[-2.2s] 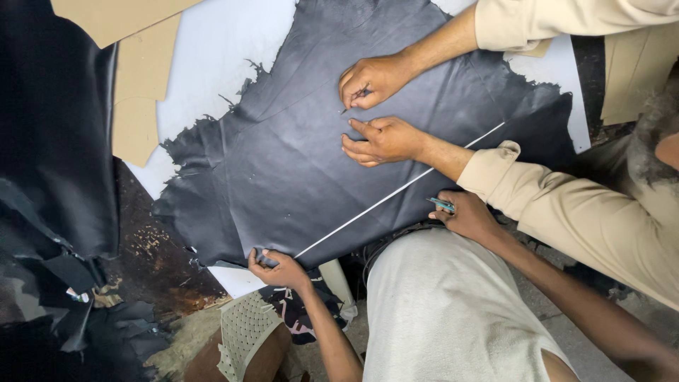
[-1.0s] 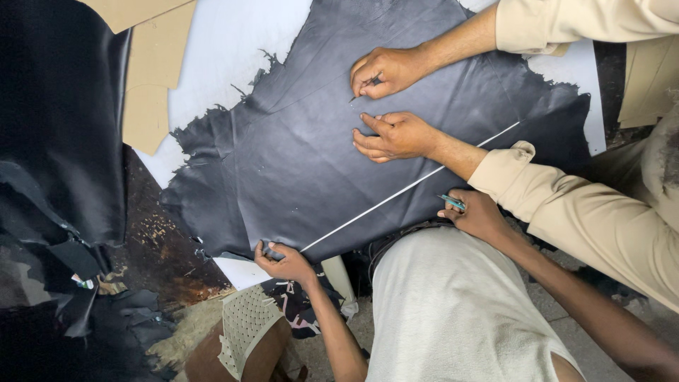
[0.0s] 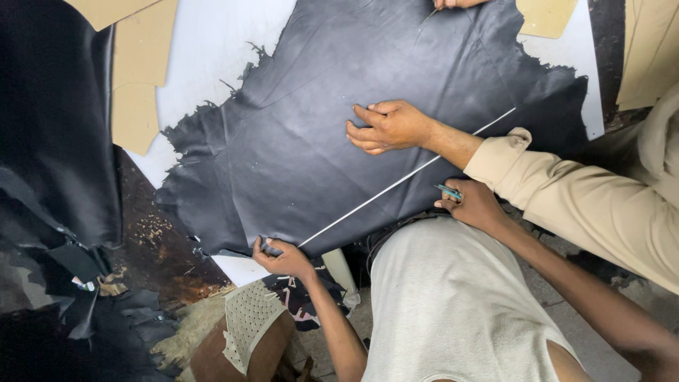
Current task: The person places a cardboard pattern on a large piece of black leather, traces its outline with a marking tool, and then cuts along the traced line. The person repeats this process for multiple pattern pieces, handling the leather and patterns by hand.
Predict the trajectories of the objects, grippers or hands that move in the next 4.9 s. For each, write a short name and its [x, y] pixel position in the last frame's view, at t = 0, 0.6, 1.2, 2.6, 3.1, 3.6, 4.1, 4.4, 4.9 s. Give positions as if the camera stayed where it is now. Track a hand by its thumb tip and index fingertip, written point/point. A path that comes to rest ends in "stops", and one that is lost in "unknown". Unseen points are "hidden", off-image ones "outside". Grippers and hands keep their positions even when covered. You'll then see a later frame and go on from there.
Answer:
teal cutting knife: [450, 192] [451, 193] [451, 191] [447, 188] [449, 185] [449, 182] [376, 189] [272, 152] [317, 203]
large black leather panel: [350, 129] [351, 126] [352, 124] [348, 126] [352, 126] [354, 126] [354, 113] [340, 110] [335, 113]
right hand: [438, 204]/[453, 203] [438, 205]/[453, 206] [439, 204]/[454, 205] [435, 200]/[450, 200] [436, 200]/[452, 200] [439, 196]/[450, 198] [370, 200]/[360, 181] [280, 169]/[250, 134] [320, 212]/[291, 190]

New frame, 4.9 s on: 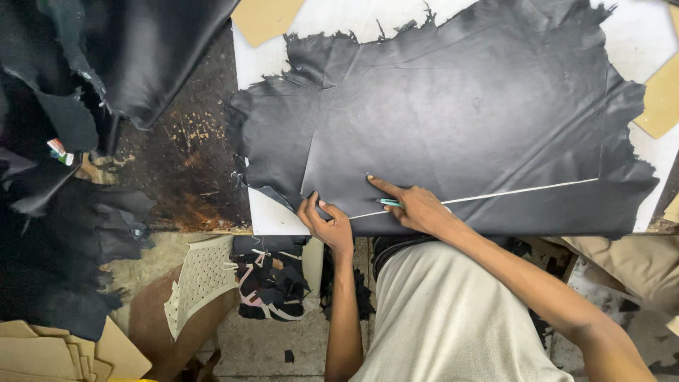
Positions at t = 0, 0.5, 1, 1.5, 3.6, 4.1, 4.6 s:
teal cutting knife: [389, 202] [380, 138] [483, 224] [513, 219] outside [653, 222] [625, 169]
large black leather panel: [456, 133] [463, 128] [464, 135] [472, 131] outside outside outside
ragged black leather hide: [398, 55] [398, 55] [398, 55] [413, 50] [620, 10] [620, 10] [501, 23]
long black leather offcut: hidden hidden hidden hidden [627, 215] [569, 209] [560, 210]
left hand: [321, 203]/[315, 195] [322, 203]/[317, 195] [323, 206]/[318, 198] [323, 194]/[318, 185] outside [446, 3]/outside [275, 220]/[269, 209]
right hand: [387, 211]/[372, 177] [373, 150]/[369, 109] [462, 225]/[477, 235] [494, 215]/[503, 224] outside [636, 201]/[640, 202] [626, 174]/[630, 160]

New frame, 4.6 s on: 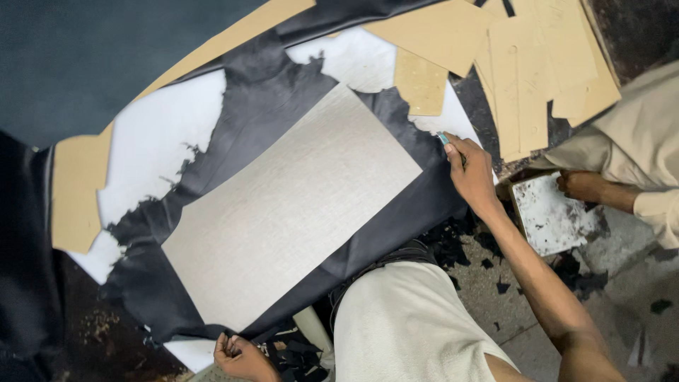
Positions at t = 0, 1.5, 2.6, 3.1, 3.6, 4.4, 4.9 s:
teal cutting knife: [445, 141] [225, 317] [281, 327] [365, 89] [326, 91] [405, 167] [399, 179]
ragged black leather hide: [244, 133] [156, 223] [201, 134] [304, 69] [266, 121] [319, 192] [308, 203]
long black leather offcut: [393, 223] [324, 284] [368, 231] hidden hidden hidden hidden
left hand: [234, 337]/[224, 331] [220, 347]/[199, 368] [299, 323]/[260, 316] [257, 311]/[230, 308] unknown
right hand: [447, 146]/[444, 132] [221, 346]/[208, 346] [289, 332]/[285, 330] [347, 105]/[355, 105] [322, 102]/[334, 90] [385, 171]/[394, 164] [385, 175]/[386, 179]

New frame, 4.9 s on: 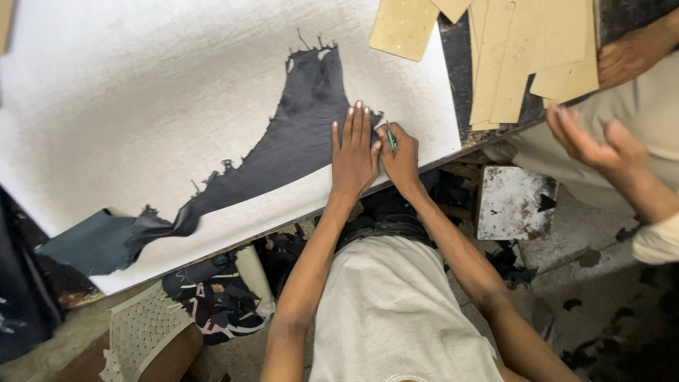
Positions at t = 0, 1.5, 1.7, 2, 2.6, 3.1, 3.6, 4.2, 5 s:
teal cutting knife: [390, 137] [544, 80] [581, 68] [591, 75] [568, 99] [428, 142] [325, 180] [351, 153] [214, 189]
ragged black leather hide: [286, 149] [276, 134] stops
slanted cardboard pattern with hole: hidden [536, 13] [536, 13] [551, 19] [514, 71] [395, 113] [282, 180] [259, 172] [237, 198]
bunch of long cardboard patterns: [552, 48] [542, 56] [591, 35] [603, 39] [581, 26] [528, 45] stops
left hand: [374, 140]/[358, 109] [442, 132]/[444, 117] [478, 110]/[467, 96] [487, 101]/[476, 92] [451, 131]/[457, 133] [383, 178]/[389, 170] [252, 218]/[231, 203] [242, 212]/[238, 207] [257, 223]/[243, 208]
right hand: [376, 130]/[376, 135] [516, 81]/[521, 69] [603, 76]/[602, 68] [633, 61]/[617, 62] [563, 63]/[569, 47] [408, 146]/[406, 126] [333, 179]/[308, 164] [331, 157]/[332, 138] [216, 195]/[212, 183]

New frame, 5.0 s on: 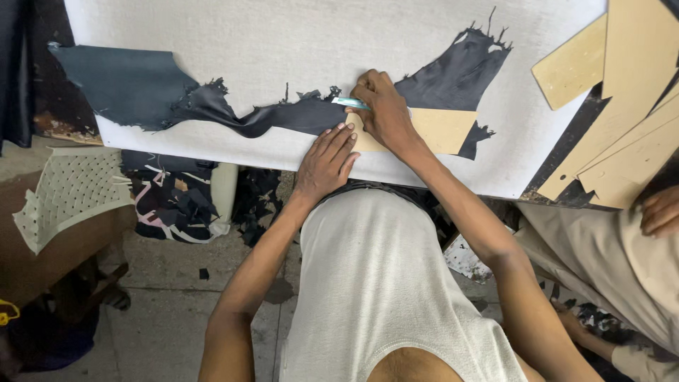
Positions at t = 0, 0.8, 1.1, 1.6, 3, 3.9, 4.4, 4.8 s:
teal cutting knife: [350, 103] [352, 106] [351, 100] [345, 93] [467, 163] [468, 150] [402, 120] [371, 109]
slanted cardboard pattern with hole: [419, 131] [412, 122] [415, 125] [418, 119] [434, 133] [427, 124] [428, 138] [397, 131]
left hand: [357, 157]/[354, 136] [356, 157]/[356, 135] [358, 156]/[357, 133] [354, 149]/[353, 125] [348, 152]/[353, 110] [359, 155]/[366, 113] [398, 191]/[397, 150] [377, 180]/[379, 143]
right hand: [348, 110]/[353, 97] [352, 114]/[349, 100] [360, 105]/[352, 96] [341, 97]/[341, 90] [445, 150]/[459, 141] [452, 147]/[465, 133] [379, 130]/[371, 101] [374, 118]/[363, 98]

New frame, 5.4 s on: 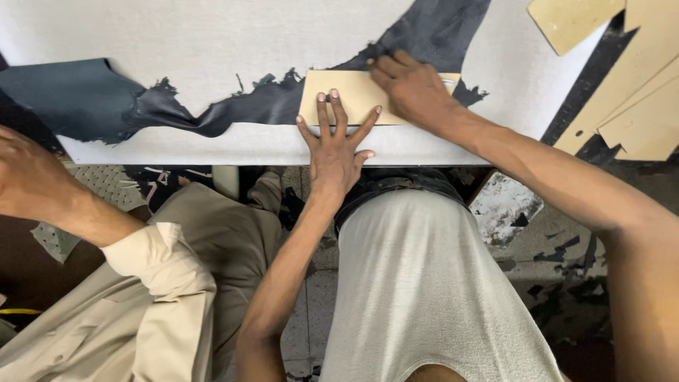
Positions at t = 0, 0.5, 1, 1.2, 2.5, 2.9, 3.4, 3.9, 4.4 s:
teal cutting knife: [408, 74] [452, 87] [423, 155] [461, 122] [310, 127] [343, 101] [429, 80] [532, 55] [484, 154]
slanted cardboard pattern with hole: [373, 99] [369, 97] [369, 97] [373, 96] [387, 64] [397, 64] [377, 67] [391, 130] [345, 136]
small four-sided leather piece: hidden hidden hidden hidden hidden hidden hidden [391, 90] [413, 140]
left hand: [373, 152]/[377, 109] [376, 140]/[390, 94] [376, 116]/[413, 80] [368, 113]/[407, 81] [364, 66]/[389, 37] [378, 68]/[388, 40] [373, 44]/[370, 29] [375, 136]/[380, 115] [392, 152]/[418, 130]
right hand: [401, 89]/[379, 66] [452, 99]/[460, 80] [433, 129]/[439, 116] [460, 132]/[463, 119] [306, 118]/[311, 102] [343, 108]/[321, 92] [410, 128]/[388, 101] [523, 68]/[525, 64] [479, 169]/[478, 158]

